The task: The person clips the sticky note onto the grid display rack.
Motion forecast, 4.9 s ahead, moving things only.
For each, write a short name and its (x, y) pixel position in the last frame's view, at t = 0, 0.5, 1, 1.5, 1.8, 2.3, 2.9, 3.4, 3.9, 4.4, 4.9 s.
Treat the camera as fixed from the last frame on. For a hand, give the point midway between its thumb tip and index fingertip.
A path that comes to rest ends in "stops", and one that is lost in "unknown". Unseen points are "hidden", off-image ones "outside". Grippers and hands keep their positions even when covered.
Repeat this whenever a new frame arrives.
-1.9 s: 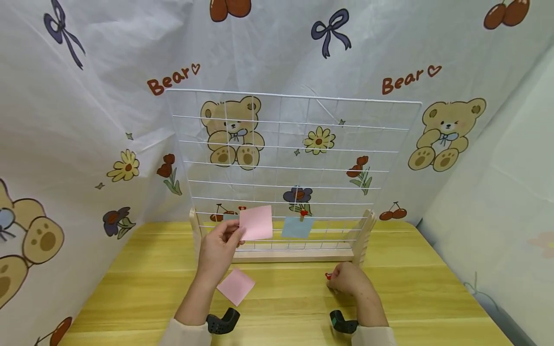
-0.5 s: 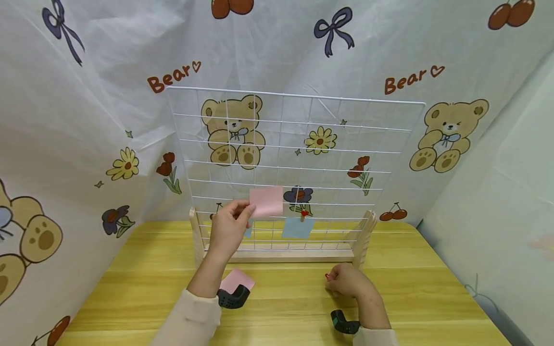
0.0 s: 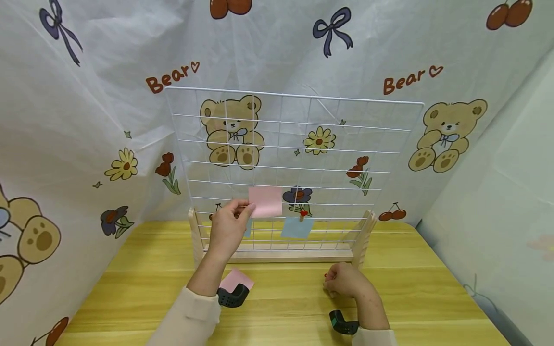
wooden clip with green heart: hidden hidden (314, 269) (308, 253) (299, 252) (298, 238) (283, 187) (276, 184) (270, 184) stops
right hand: (330, 286) (326, 279) (317, 267) (312, 254) (303, 251) (304, 239) (287, 186) (279, 182) (272, 182) stops

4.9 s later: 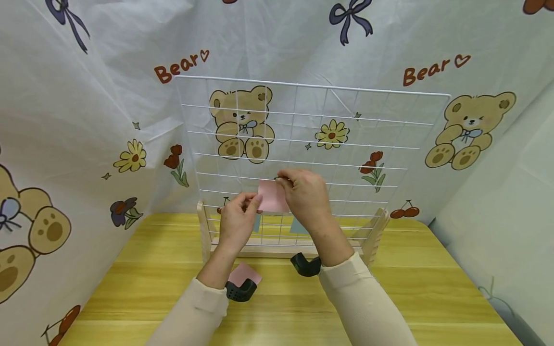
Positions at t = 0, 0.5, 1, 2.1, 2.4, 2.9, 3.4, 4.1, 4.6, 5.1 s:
left hand: (264, 196) (264, 197) (265, 200) (263, 201) (262, 204) (258, 211) (254, 222) (248, 249) (239, 271) (240, 280)
right hand: (281, 177) (280, 177) (283, 174) (291, 178) (293, 180) (294, 208) (292, 241) (303, 270) (349, 266) (347, 272)

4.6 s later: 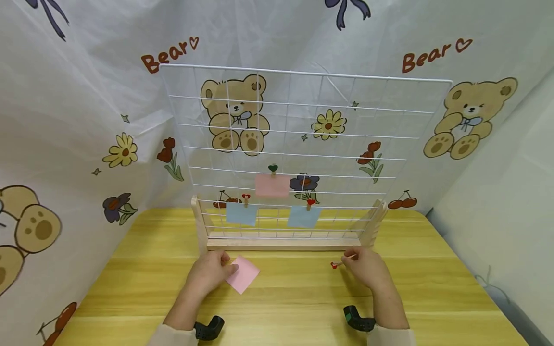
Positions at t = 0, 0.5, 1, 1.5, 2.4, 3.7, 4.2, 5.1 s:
pink sticky note: (241, 274) (240, 276) (240, 278) (243, 279) (245, 281) (247, 279) (249, 276) (271, 266)
left hand: (236, 266) (237, 275) (236, 274) (237, 273) (239, 273) (243, 267) (247, 264) (263, 258)

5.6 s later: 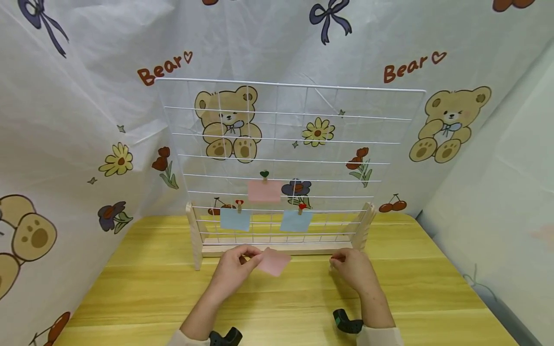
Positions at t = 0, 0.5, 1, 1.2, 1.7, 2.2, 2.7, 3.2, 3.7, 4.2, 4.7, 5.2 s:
pink sticky note: (274, 261) (286, 255) (301, 241) (306, 237) (317, 228) (324, 218) (328, 212) (325, 212) stops
wooden clip with red heart: (332, 265) (333, 263) (336, 263) (336, 262) (336, 262) (335, 264) (335, 263) (336, 255) (331, 239) (337, 209) (332, 195) (327, 194)
left hand: (266, 258) (278, 251) (292, 241) (298, 238) (308, 231) (315, 222) (319, 218) (317, 216) stops
right hand: (336, 263) (338, 260) (340, 259) (340, 259) (341, 260) (339, 264) (340, 262) (341, 252) (338, 239) (345, 209) (337, 195) (332, 193)

